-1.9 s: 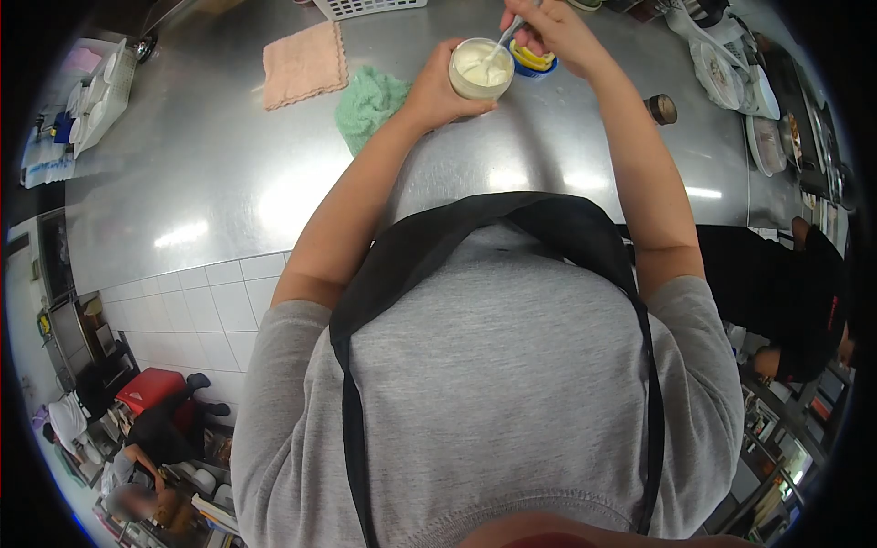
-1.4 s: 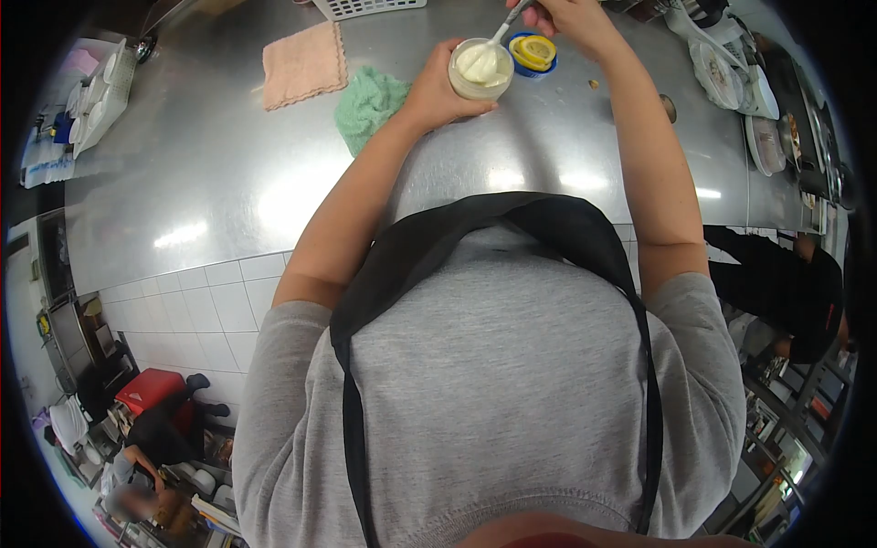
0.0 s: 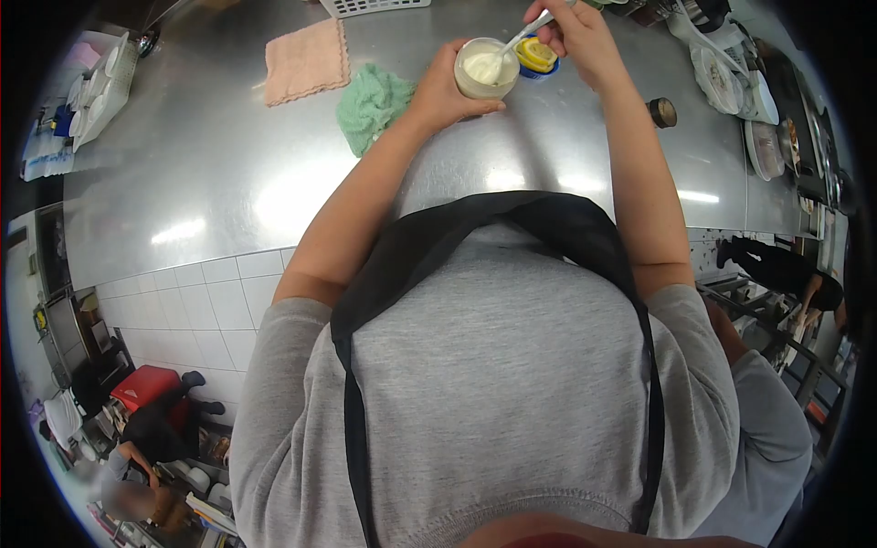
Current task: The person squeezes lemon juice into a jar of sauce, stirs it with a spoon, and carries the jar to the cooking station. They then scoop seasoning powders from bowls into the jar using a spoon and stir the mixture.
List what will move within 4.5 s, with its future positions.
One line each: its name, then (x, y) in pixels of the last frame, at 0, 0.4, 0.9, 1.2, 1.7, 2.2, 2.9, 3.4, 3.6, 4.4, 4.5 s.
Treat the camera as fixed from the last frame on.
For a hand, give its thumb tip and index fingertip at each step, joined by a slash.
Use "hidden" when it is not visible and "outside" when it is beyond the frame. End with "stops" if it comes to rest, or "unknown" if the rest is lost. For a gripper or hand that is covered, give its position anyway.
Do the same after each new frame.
jar of creamy white sauce: (486, 70) (482, 77) (489, 80) (485, 84) (489, 87) stops
metal spoon: (519, 37) (522, 47) (516, 62) (502, 73) (520, 61) (502, 75) (513, 75) (528, 76) (520, 84) stops
left hand: (500, 108)/(468, 43) (483, 119)/(465, 49) (494, 118)/(464, 54) (483, 123)/(469, 58) (480, 124)/(472, 60) (479, 124)/(475, 61) (492, 130)/(477, 64) (491, 130)/(480, 61) (490, 129)/(487, 62) (499, 128)/(486, 70) (498, 128)/(486, 70)
right hand: outside/(532, 22) (541, 11)/(527, 35) (523, 27)/(514, 54) (514, 37)/(508, 59) (533, 26)/(526, 48) (506, 39)/(503, 62) (504, 56)/(504, 66) (520, 42)/(519, 47) (514, 60)/(514, 66) stops

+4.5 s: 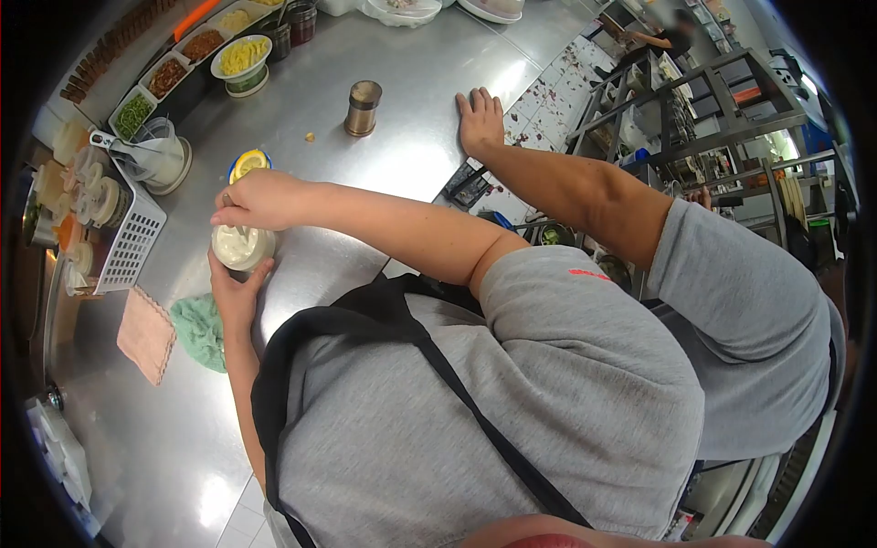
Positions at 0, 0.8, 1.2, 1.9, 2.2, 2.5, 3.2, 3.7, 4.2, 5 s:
jar of creamy white sauce: (243, 245) (241, 242) (238, 245) (234, 244) (224, 252) (220, 254) (166, 346) (173, 497) (192, 524) (164, 516)
metal spoon: (238, 230) (227, 212) (225, 220) (220, 237) (211, 234) (206, 232) (158, 380) (167, 508) (185, 539) (146, 535)
left hand: (270, 261)/(227, 232) (268, 264)/(219, 235) (266, 264)/(216, 239) (263, 262)/(208, 243) (256, 265)/(202, 254) (251, 274)/(200, 255) (200, 351)/(145, 356) (188, 482)/(166, 509) (205, 521)/(183, 526) (181, 521)/(153, 514)
right hand: (214, 225)/(228, 218) (201, 191)/(209, 196) (203, 206)/(213, 210) (198, 234)/(210, 234) (192, 230)/(205, 229) (186, 222)/(198, 223) (147, 371)/(152, 371) (157, 511)/(158, 501) (177, 545)/(176, 535) (132, 537)/(137, 528)

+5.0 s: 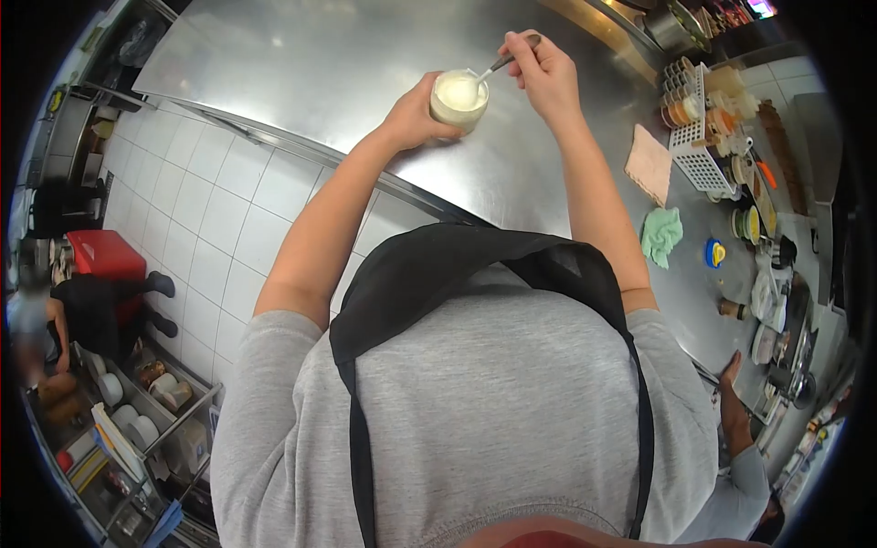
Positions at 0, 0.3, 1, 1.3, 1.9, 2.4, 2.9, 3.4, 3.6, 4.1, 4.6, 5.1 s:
jar of creamy white sauce: (459, 101) (427, 84) (277, 33) (249, 33) (207, 28) (199, 26) (209, 14) stops
metal spoon: (493, 67) (433, 66) (269, 14) (237, 17) (192, 9) (195, 13) (183, 8) (190, 12) (199, 2) stops
left hand: (462, 133)/(447, 77) (433, 118)/(416, 66) (267, 57)/(280, 21) (248, 54)/(251, 18) (208, 39)/(202, 21) (189, 45)/(206, 14) (199, 32)/(216, 2) stops
right hand: (506, 37)/(501, 55) (424, 52)/(433, 61) outside/(274, 8) (233, 3)/(243, 7) (188, 5)/(196, 7) (193, 6)/(198, 13) (182, 6)/(187, 6) (187, 16)/(192, 12) outside outside/(201, 2) outside outside/(199, 1)

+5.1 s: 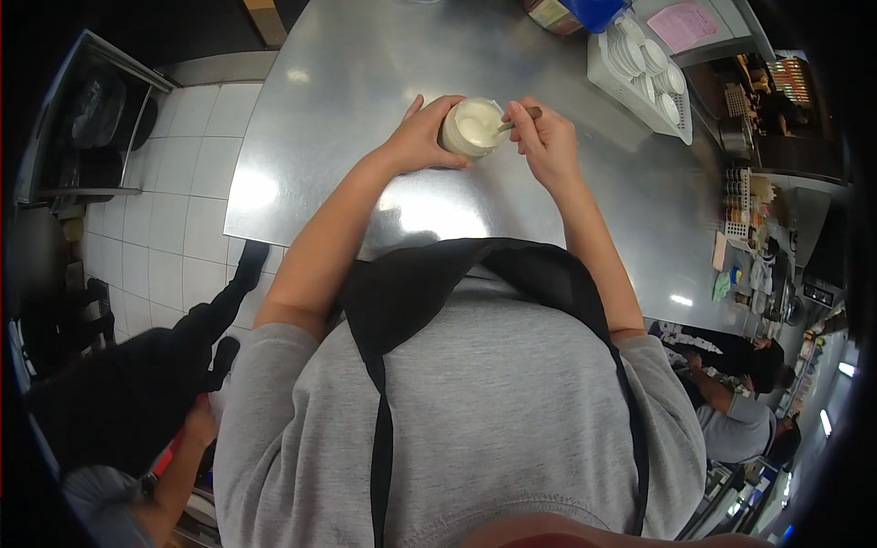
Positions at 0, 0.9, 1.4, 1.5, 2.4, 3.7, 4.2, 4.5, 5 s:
metal spoon: (508, 125) (516, 102) (509, 101) (499, 116) (527, 107) (501, 119) (509, 121) (533, 107) (511, 112)
left hand: (466, 167)/(466, 103) (478, 160)/(452, 100) (475, 162)/(456, 100) (474, 162)/(456, 99) (474, 164)/(460, 101) (473, 163)/(457, 100) (473, 162)/(457, 99) (474, 162)/(458, 99) (477, 152)/(445, 95)
right hand: (510, 104)/(505, 119) (530, 83)/(525, 96) (530, 94)/(523, 98) (520, 105)/(510, 109) (545, 89)/(534, 102) (497, 101)/(502, 115) (509, 99)/(502, 120) (564, 86)/(544, 102) (525, 105)/(512, 112)

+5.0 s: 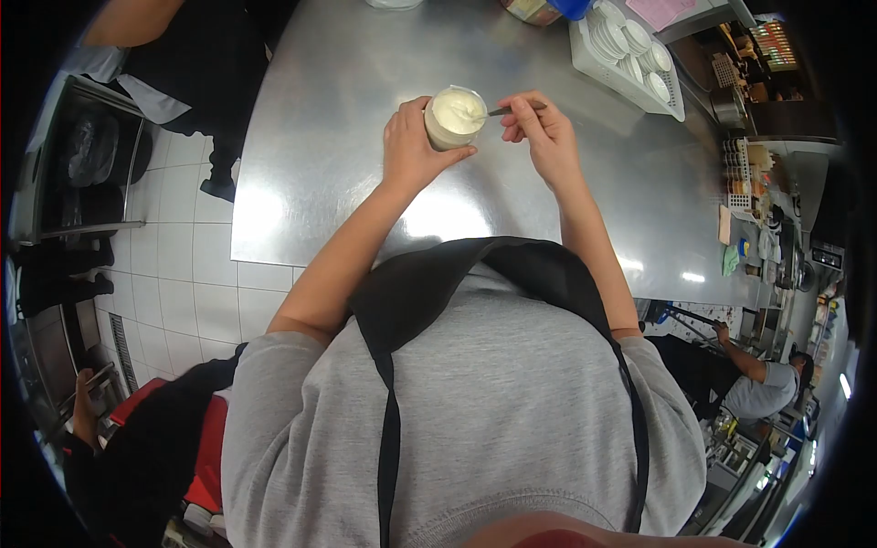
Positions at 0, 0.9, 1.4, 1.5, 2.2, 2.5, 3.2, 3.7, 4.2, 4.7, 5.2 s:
metal spoon: (499, 111) (516, 97) (517, 99) (517, 99) (520, 94) (519, 96) (516, 100) (506, 102) (496, 103) (496, 89) (489, 98)
left hand: (471, 153)/(432, 101) (405, 124)/(370, 87) (424, 107)/(408, 52) (423, 108)/(412, 54) (414, 92)/(407, 43) (425, 91)/(418, 42) (135, 117)/outside (58, 305)/outside (473, 160)/(423, 77) unknown
right hand: (512, 102)/(500, 111) (560, 86)/(542, 91) unknown

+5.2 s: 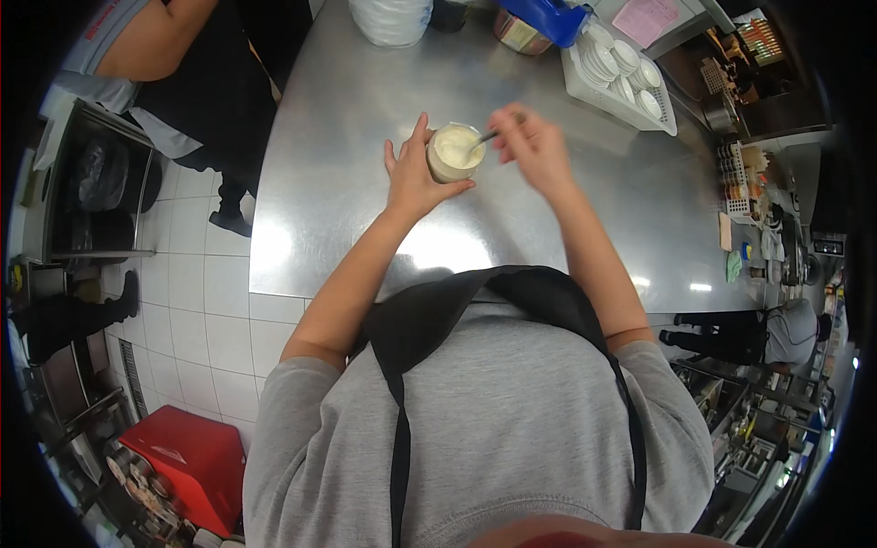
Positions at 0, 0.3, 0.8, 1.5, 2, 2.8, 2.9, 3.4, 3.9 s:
metal spoon: (489, 136) (491, 126) (482, 139) (499, 137) (518, 119) (525, 115) (524, 116) (520, 125) (482, 144)
left hand: (473, 190)/(420, 117) (473, 191)/(422, 117) (477, 189)/(425, 117) (473, 187)/(418, 118) (397, 131)/(351, 71) (410, 108)/(393, 53) (348, 86)/(366, 52) unknown
right hand: (501, 112)/(493, 125) (497, 109)/(495, 117) (487, 120)/(482, 126) (498, 121)/(495, 129) (550, 94)/(530, 112) (567, 91)/(547, 105) (566, 93)/(545, 106) (555, 98)/(538, 114) (477, 134)/(475, 134)

